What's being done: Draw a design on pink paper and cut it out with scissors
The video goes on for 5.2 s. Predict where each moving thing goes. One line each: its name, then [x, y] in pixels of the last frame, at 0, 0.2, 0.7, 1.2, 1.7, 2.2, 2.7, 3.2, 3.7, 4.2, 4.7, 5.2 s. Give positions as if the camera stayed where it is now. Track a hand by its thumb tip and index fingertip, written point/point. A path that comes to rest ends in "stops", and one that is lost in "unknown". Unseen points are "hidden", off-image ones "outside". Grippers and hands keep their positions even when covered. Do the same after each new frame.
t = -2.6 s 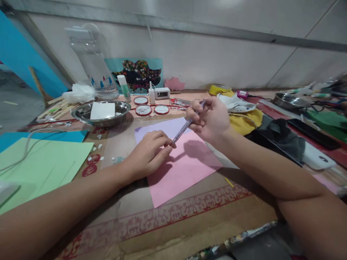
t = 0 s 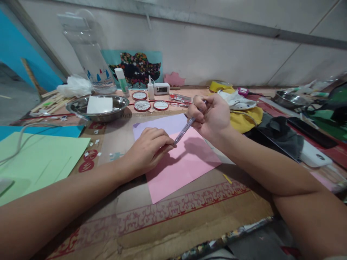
purple pen: [190, 123] [190, 123] [190, 123] [190, 123] [189, 123] [190, 121] [191, 122] [190, 121] [186, 117] [207, 103] [190, 132] [189, 137]
right hand: [202, 90]/[207, 106] [201, 87]/[207, 105] [203, 84]/[208, 106] [204, 88]/[208, 105] [204, 89]/[205, 105] [203, 82]/[205, 103] [204, 81]/[206, 103] [205, 82]/[206, 103] [184, 95]/[187, 114] [184, 96]/[179, 110] [177, 133]/[176, 131] [182, 131]/[179, 135]

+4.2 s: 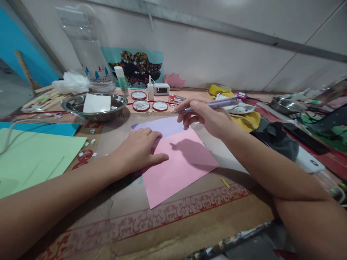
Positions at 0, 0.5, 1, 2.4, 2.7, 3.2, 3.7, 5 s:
purple pen: [208, 106] [189, 135] [188, 139] [196, 131] [196, 131] [196, 131] [196, 131] [188, 127]
left hand: [166, 156]/[161, 138] [167, 154]/[167, 138] [161, 140]/[166, 132] [162, 142]/[166, 145] [162, 142]/[166, 145] [162, 143]/[166, 145] [162, 142]/[166, 145] [171, 146]/[164, 147]
right hand: [186, 98]/[179, 112] [176, 134]/[174, 133] [181, 134]/[178, 137] [172, 136]/[181, 137] [172, 136]/[181, 137] [173, 135]/[182, 136] [174, 134]/[182, 136] [177, 128]/[174, 135]

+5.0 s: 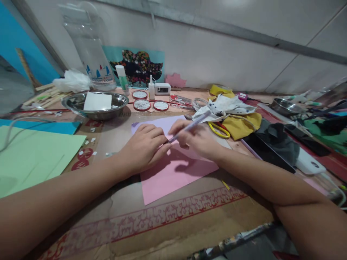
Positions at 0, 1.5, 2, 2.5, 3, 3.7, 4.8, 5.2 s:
purple pen: [189, 127] [192, 122] [192, 122] [191, 122] [192, 122] [192, 126] [188, 138] [200, 131]
pink paper sheet: [174, 166] [174, 166] [174, 166] [174, 166] [174, 166] [174, 166] [176, 162] [180, 160]
left hand: [171, 146]/[164, 147] [165, 144]/[169, 146] [165, 144]/[169, 146] [165, 144]/[169, 145] [165, 144]/[169, 145] [168, 144]/[167, 146] [162, 143]/[160, 143] [163, 141]/[167, 135]
right hand: [178, 128]/[175, 134] [214, 87]/[215, 111] [215, 90]/[215, 113] [213, 86]/[212, 112] [213, 91]/[215, 112] [199, 112]/[188, 129] [183, 139]/[179, 138] [179, 126]/[172, 128]

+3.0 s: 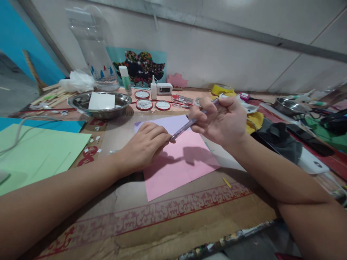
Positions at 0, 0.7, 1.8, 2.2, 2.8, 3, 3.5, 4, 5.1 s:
purple pen: [194, 121] [194, 124] [189, 137] [201, 130] [198, 129] stops
left hand: [167, 142]/[171, 144] [170, 143]/[169, 144] [164, 141]/[162, 142] [166, 140]/[169, 134] [165, 141]/[169, 144] stops
right hand: [215, 90]/[217, 111] [201, 110]/[190, 127] [185, 138]/[181, 137] [181, 125]/[174, 127] [174, 132]/[183, 133] stops

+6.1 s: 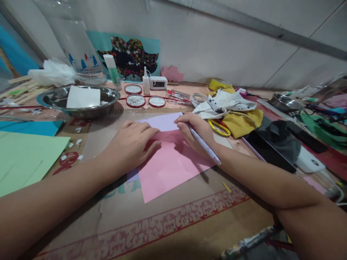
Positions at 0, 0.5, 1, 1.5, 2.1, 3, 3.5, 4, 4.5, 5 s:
purple pen: [201, 141] [200, 138] [203, 132] [200, 137] [198, 133] [203, 134] [203, 140] [198, 133] [198, 131] [214, 133]
pink paper sheet: [172, 162] [173, 167] [171, 167] [170, 169] [170, 169] [171, 167] [169, 163] [170, 165] [170, 164] [170, 161]
left hand: [158, 141]/[156, 136] [159, 144]/[156, 145] [158, 142]/[155, 144] [159, 141]/[157, 143] [160, 141]/[157, 143] [159, 141]/[157, 143] [155, 137]/[158, 136] [155, 137]/[158, 132] [155, 137]/[159, 132] [154, 137]/[155, 139]
right hand: [177, 123]/[174, 126] [169, 136]/[177, 134] [176, 132]/[186, 136] [173, 135]/[184, 139] [173, 136]/[181, 138] [175, 132]/[184, 137] [172, 138]/[184, 141] [171, 137]/[180, 138] [172, 138]/[180, 139] [182, 123]/[188, 128]

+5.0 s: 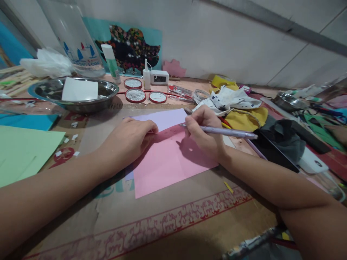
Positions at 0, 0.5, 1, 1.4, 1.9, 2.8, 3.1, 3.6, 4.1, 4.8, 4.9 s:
purple pen: [219, 131] [215, 138] [207, 123] [205, 123] [204, 124] [205, 122] [206, 122] [206, 123] [218, 126] [199, 139] [194, 138]
pink paper sheet: [170, 159] [169, 155] [167, 156] [167, 157] [168, 157] [168, 157] [168, 157] [168, 156] [172, 149] [179, 157] [179, 157]
left hand: [154, 134]/[155, 136] [155, 130]/[154, 129] [156, 134]/[154, 132] [156, 134]/[154, 131] [155, 134]/[154, 132] [156, 134]/[154, 132] [156, 134]/[155, 132] [156, 134]/[153, 132] [153, 130]/[153, 129] [159, 138]/[154, 141] [159, 137]/[153, 142]
right hand: [185, 119]/[191, 125] [189, 117]/[181, 118] [179, 126]/[189, 128] [179, 127]/[188, 130] [180, 128]/[189, 130] [181, 128]/[190, 130] [182, 128]/[189, 130] [183, 128]/[190, 130] [195, 106]/[188, 110] [168, 138]/[175, 134] [166, 138]/[176, 137]

